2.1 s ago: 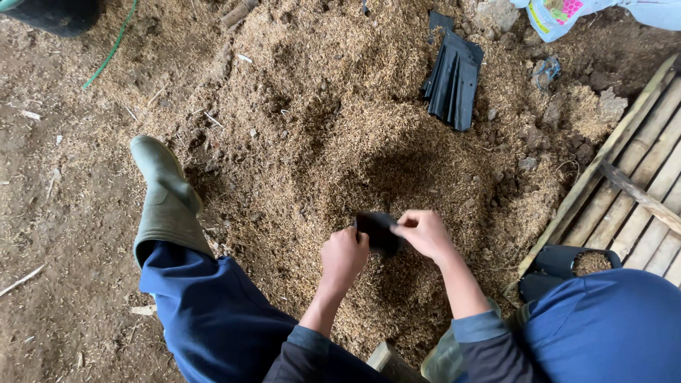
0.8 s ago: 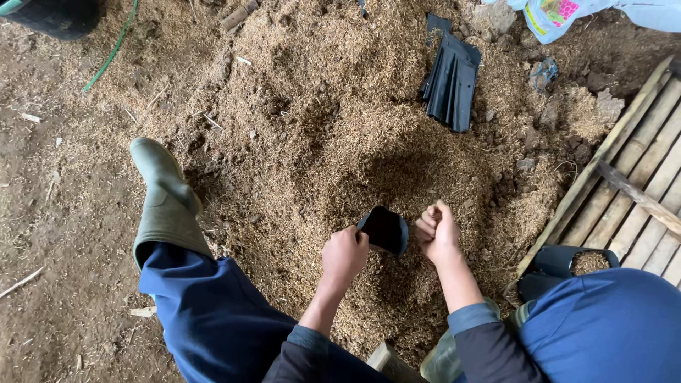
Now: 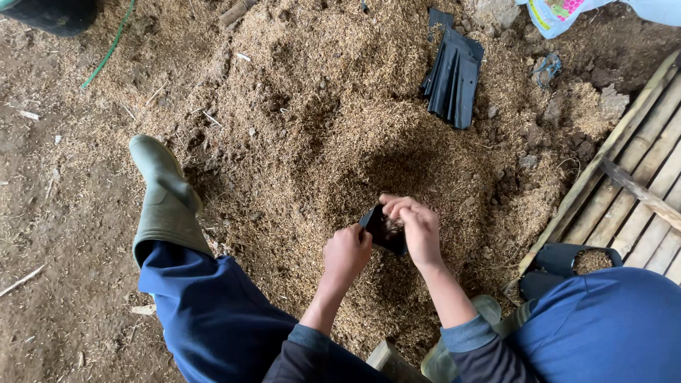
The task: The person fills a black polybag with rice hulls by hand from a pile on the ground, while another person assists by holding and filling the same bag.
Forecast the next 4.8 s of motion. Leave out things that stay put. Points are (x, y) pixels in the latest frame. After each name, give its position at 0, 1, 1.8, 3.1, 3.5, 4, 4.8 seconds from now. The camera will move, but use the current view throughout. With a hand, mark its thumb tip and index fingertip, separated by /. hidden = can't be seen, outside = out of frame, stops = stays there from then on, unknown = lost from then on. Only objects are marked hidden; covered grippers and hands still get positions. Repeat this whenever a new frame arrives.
right hand: (400, 210)/(391, 222) (395, 245)/(391, 231) (445, 183)/(430, 210) (386, 213)/(401, 204) (400, 227)/(398, 222) (401, 221)/(404, 213) (398, 222)/(397, 216)

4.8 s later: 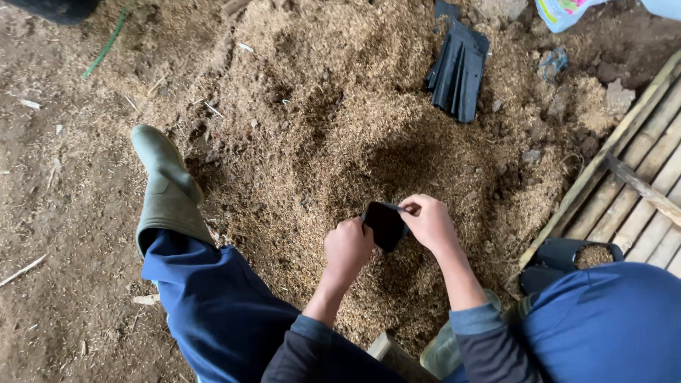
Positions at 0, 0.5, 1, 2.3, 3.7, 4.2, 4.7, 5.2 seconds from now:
right hand: (400, 214)/(399, 208) (390, 239)/(397, 224) (433, 206)/(432, 222) (439, 198)/(432, 188) (455, 188)/(447, 206) (434, 177)/(420, 202) (402, 194)/(406, 191) (404, 220)/(406, 222)

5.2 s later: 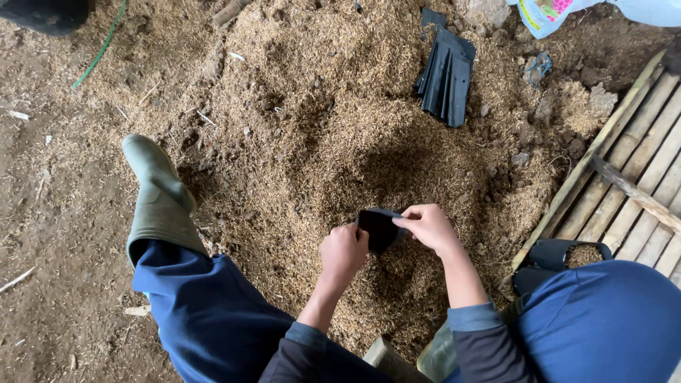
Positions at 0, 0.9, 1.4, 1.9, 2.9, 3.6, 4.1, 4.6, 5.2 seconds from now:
black polybag: (379, 230) (383, 221) (384, 222) (385, 220) (383, 220) (380, 224) (385, 223) (381, 224) (360, 217)
left hand: (360, 232)/(357, 243) (363, 231)/(360, 239) (373, 230)/(364, 244) (369, 231)/(364, 244) (368, 233)/(362, 242) (361, 235)/(358, 247) (367, 236)/(360, 246) (358, 231)/(354, 241) (329, 217)/(337, 206)
right hand: (396, 224)/(399, 225) (401, 222)/(398, 217) (418, 217)/(415, 226) (439, 170)/(433, 197) (395, 208)/(395, 200) (395, 221)/(396, 223) (417, 194)/(413, 198) (387, 204)/(412, 196) (358, 235)/(365, 213)

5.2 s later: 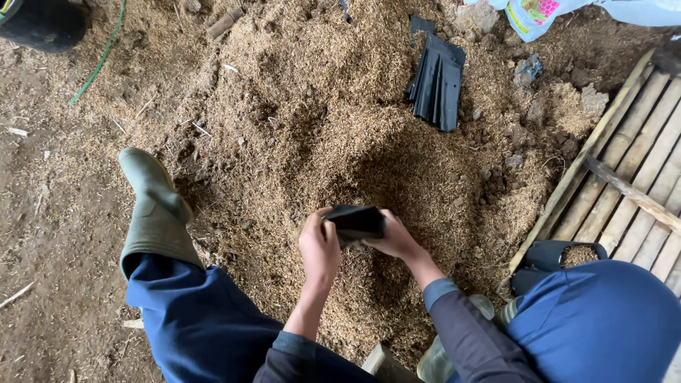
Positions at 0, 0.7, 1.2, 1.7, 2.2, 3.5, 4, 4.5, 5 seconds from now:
black polybag: (354, 223) (345, 212) (352, 222) (358, 229) (362, 231) (368, 238) (373, 235) stops
left hand: (323, 224)/(331, 213) (311, 224)/(322, 207) (320, 223)/(332, 213) (322, 223)/(335, 228) (332, 225)/(339, 234) (362, 249)/(357, 260) (361, 250)/(360, 260) (364, 246)/(360, 258) (359, 238)/(356, 249)
right hand: (353, 241)/(361, 219) (343, 266)/(332, 240) (381, 247)/(372, 235) (358, 254)/(367, 231) (392, 197)/(392, 190) (387, 220)/(387, 215) (400, 239)/(411, 224) (415, 230)/(412, 235) (404, 188)/(401, 214)

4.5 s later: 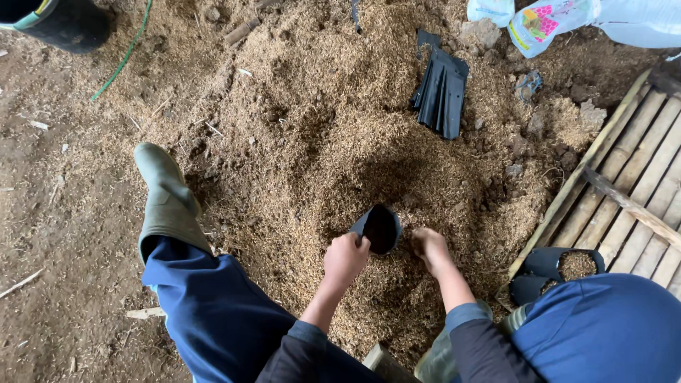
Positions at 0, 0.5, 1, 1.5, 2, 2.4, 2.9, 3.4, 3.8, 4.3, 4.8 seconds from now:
right hand: (417, 232)/(413, 237) (408, 187)/(404, 211) (383, 204)/(372, 220) (401, 234)/(412, 221) (395, 245)/(399, 230) (417, 228)/(420, 222) (407, 232)/(405, 233) (413, 187)/(412, 215) (390, 200)/(381, 224) (386, 263)/(396, 244) (393, 254)/(395, 234)

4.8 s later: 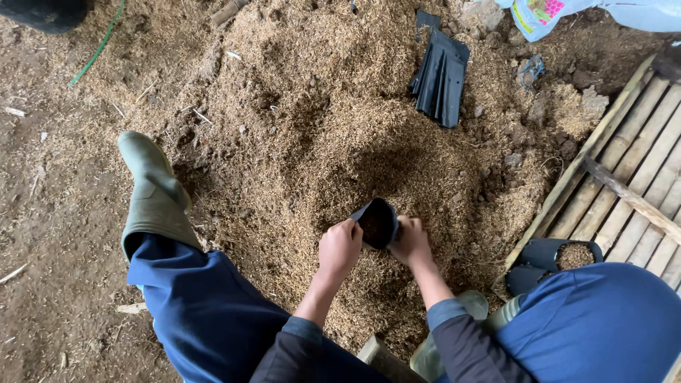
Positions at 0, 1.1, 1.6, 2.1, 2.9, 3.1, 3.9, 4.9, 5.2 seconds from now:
right hand: (391, 245)/(393, 225) (398, 192)/(391, 212) (388, 222)/(382, 208) (398, 229)/(395, 221) (400, 187)/(398, 209) (390, 198)/(385, 216) (382, 224)/(386, 223) (380, 245)/(391, 228) (391, 223)/(399, 241)

